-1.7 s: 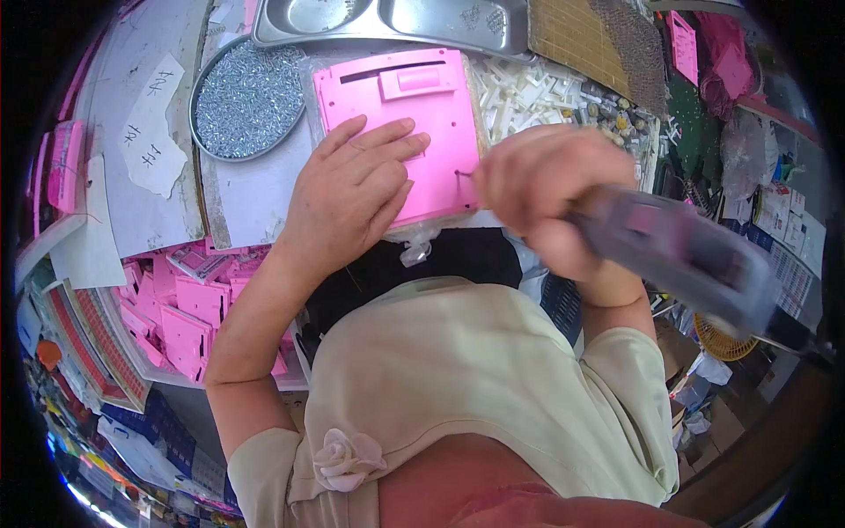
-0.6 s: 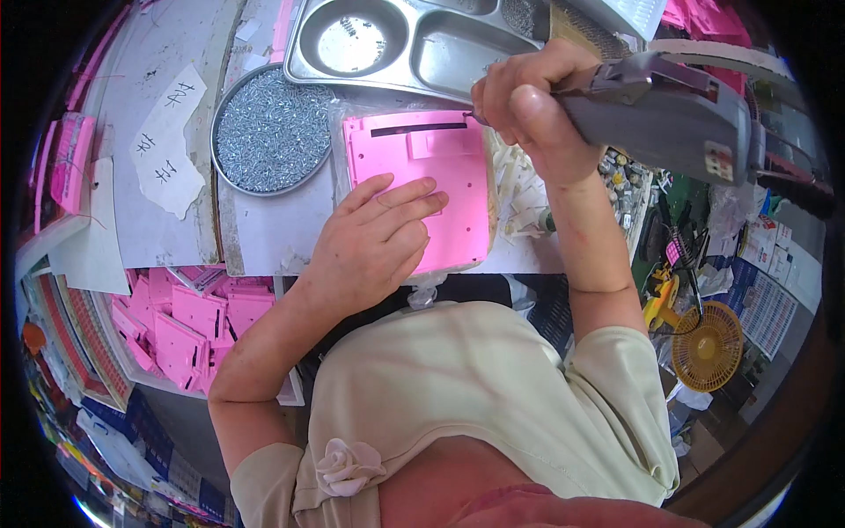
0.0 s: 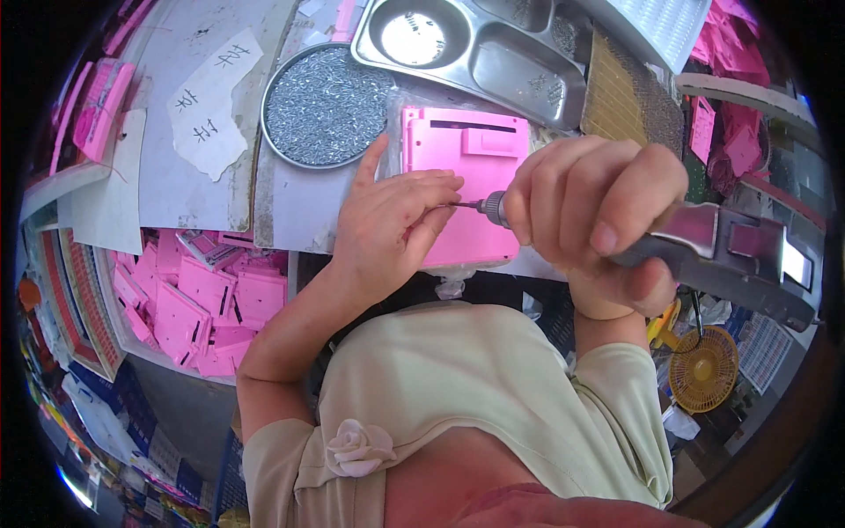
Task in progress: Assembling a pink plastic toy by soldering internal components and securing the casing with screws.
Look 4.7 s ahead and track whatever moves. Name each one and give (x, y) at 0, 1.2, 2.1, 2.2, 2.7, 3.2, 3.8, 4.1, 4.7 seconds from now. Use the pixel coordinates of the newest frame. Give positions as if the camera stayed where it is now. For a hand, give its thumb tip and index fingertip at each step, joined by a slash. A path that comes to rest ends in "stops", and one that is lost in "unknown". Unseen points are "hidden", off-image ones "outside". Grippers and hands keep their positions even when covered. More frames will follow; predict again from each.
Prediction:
grey electric screwdriver: (687, 240) (592, 107) (626, 274) (618, 284) (593, 310) (622, 319) (588, 290) (555, 322) (588, 362)
left hand: (445, 210)/(451, 201) (331, 109)/(318, 118) (417, 229)/(407, 221) (413, 235)/(407, 230) (395, 234)/(386, 231) (411, 245)/(395, 244) (357, 227)/(342, 245) (372, 221)/(366, 224) (408, 252)/(412, 239)
right hand: (677, 314)/(608, 240) (434, 118)/(458, 116) (638, 305)/(553, 247) (629, 311)/(541, 257) (575, 339)/(512, 273) (651, 351)/(576, 292) (491, 291)/(478, 249) (395, 273)/(418, 264) (487, 367)/(482, 316)

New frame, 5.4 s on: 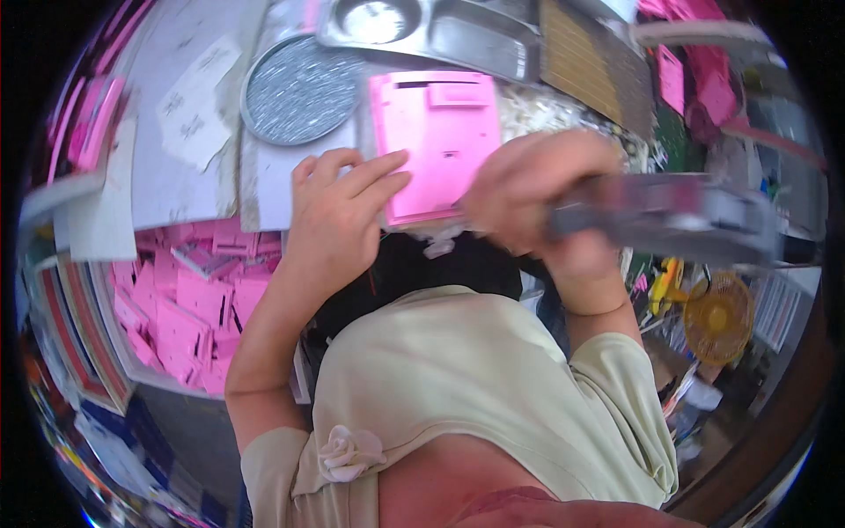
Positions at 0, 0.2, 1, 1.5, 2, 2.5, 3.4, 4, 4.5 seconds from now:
grey electric screwdriver: (647, 214) (705, 199) (674, 217) (708, 146) (694, 89) (703, 87) hidden hidden hidden
closed pink toy case: (436, 145) (457, 131) (459, 134) (440, 139) (160, 329) (171, 337) hidden hidden hidden
open pink toy casing with circuit board: (95, 121) (95, 121) (95, 121) (95, 121) (95, 121) (74, 102) (448, 159) (427, 147) (427, 143)
left hand: (374, 206)/(402, 173) (426, 194)/(457, 163) (446, 182)/(471, 157) (414, 94)/(410, 45) (155, 328)/(149, 353) (78, 133)/(67, 133) (397, 241)/(386, 204) (416, 227)/(421, 186) (435, 191)/(439, 178)
right hand: (533, 258)/(510, 201) (681, 201)/(642, 151) (586, 188)/(571, 171) (698, 131)/(672, 84) (668, 74)/(644, 46) (683, 89)/(688, 49) (498, 122)/(477, 126) (496, 149)/(494, 136) (493, 173)/(473, 148)

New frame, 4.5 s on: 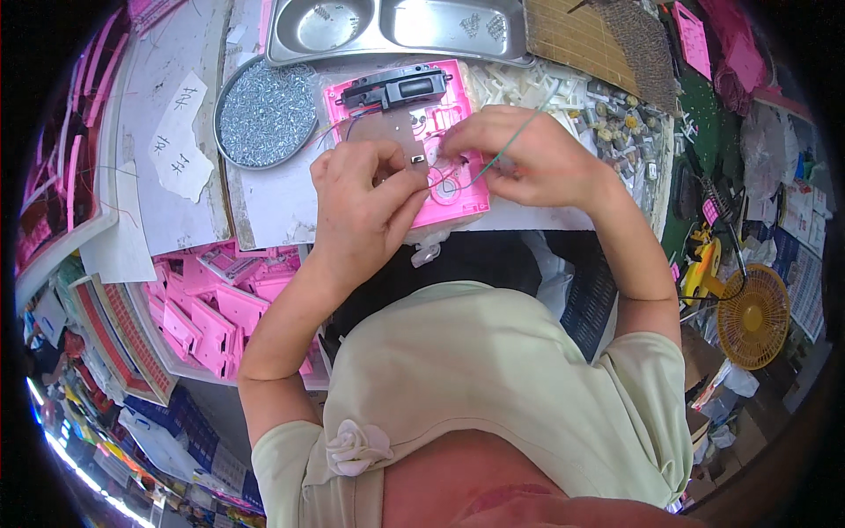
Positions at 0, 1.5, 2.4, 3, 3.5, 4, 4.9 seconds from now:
left hand: (417, 196)/(417, 183) (454, 238)/(467, 214) (378, 250)/(374, 233) (379, 242)/(379, 229) (381, 245)/(376, 235) (379, 250)/(373, 241) (372, 241)/(377, 224)
right hand: (480, 169)/(451, 146) (510, 331)/(474, 293) (399, 228)/(393, 213) (432, 155)/(430, 131) outside unknown

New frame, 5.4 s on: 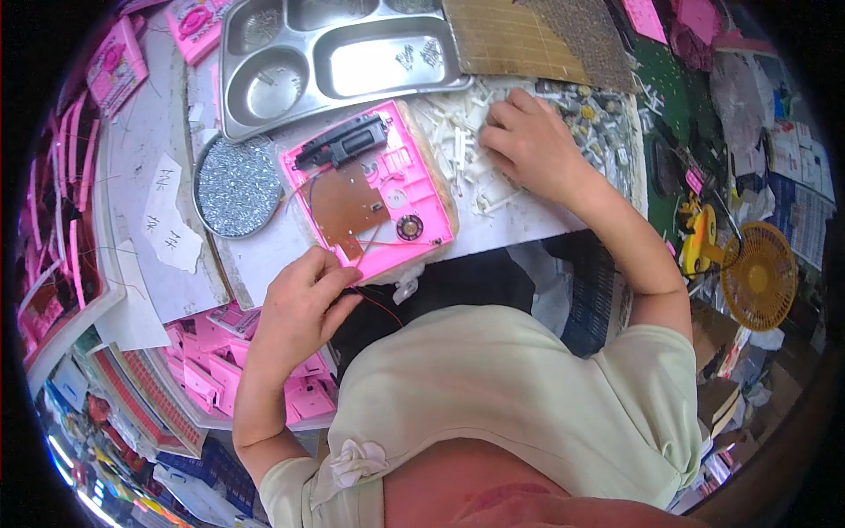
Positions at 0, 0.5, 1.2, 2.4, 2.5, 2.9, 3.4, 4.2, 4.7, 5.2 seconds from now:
white plastic latch: hidden (555, 137) (378, 65) (413, 32) (415, 39) (414, 134) (457, 244) (452, 190) (401, 194) (401, 197)
small metal spring: hidden hidden (353, 59) hidden hidden (344, 149) (406, 245) (417, 202) (377, 198) (383, 203)
left hand: (351, 296)/(350, 275) (394, 66)/(392, 58) (357, 62)/(353, 47) (379, 43)/(362, 61) (383, 53)/(369, 46) (349, 158)/(337, 143) (385, 253)/(405, 238) (393, 179)/(379, 176) (367, 199)/(360, 194) (371, 198)/(363, 193)
right hand: (498, 151)/(489, 135) (542, 154)/(546, 138) (358, 42)/(364, 64) (410, 48)/(405, 30) (409, 54)/(407, 41) (414, 153)/(395, 128) (458, 263)/(438, 236) (468, 200)/(458, 172) (436, 201)/(414, 183) (426, 206)/(413, 189)

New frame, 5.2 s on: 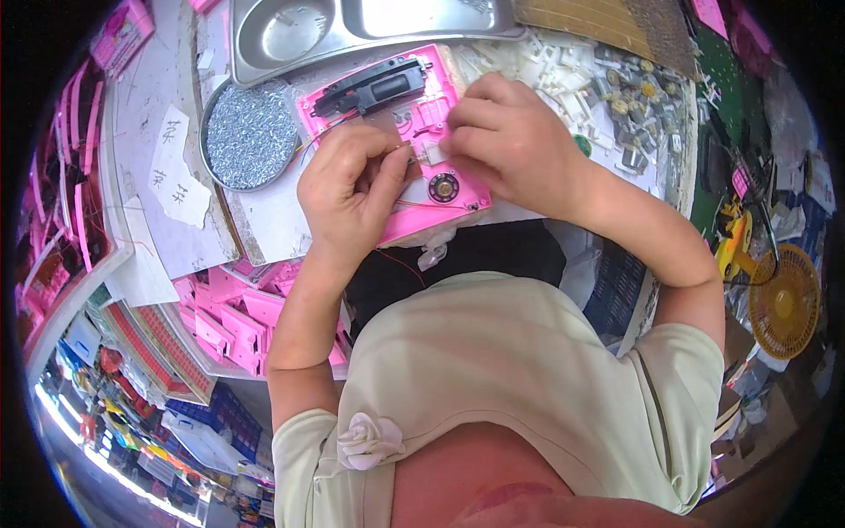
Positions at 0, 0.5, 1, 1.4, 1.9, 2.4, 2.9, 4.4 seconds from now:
small grey motor with yellow end: hidden hidden (569, 85) (638, 129) (637, 145) (645, 150) (590, 142) (484, 200)
left hand: (401, 151)/(393, 145) (398, 157)/(392, 153) (494, 129)/(493, 102) (635, 143)/(625, 123) outside outside outside (452, 219)/(449, 209)
right hand: (463, 165)/(450, 144) (595, 109)/(600, 95) (590, 100)/(594, 92) (652, 153)/(655, 145) (649, 182)/(653, 173) (645, 184)/(653, 171) (594, 162)/(589, 129) (482, 228)/(476, 184)

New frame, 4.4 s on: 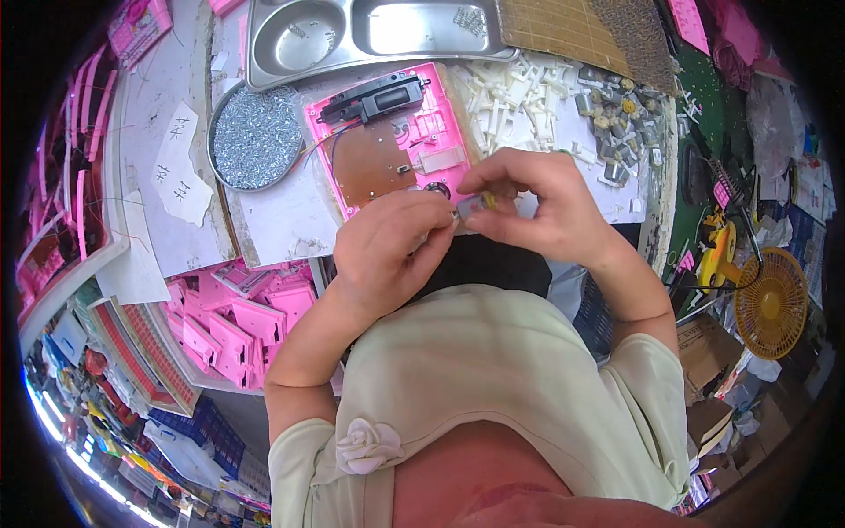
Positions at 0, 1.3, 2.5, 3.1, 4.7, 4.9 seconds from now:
small grey motor with yellow end: (475, 205) (451, 117) hidden hidden (442, 120) (437, 122)
left hand: (445, 222)/(443, 210) (423, 197)/(430, 184) (371, 177)/(364, 174) (326, 195)/(312, 180) (423, 128)/(428, 121) (417, 133)/(418, 125)
right hand: (472, 231)/(468, 190) (464, 134)/(460, 104) (394, 149)/(368, 141) (399, 138)/(391, 126) (492, 132)/(494, 104) (713, 219)/(721, 210)

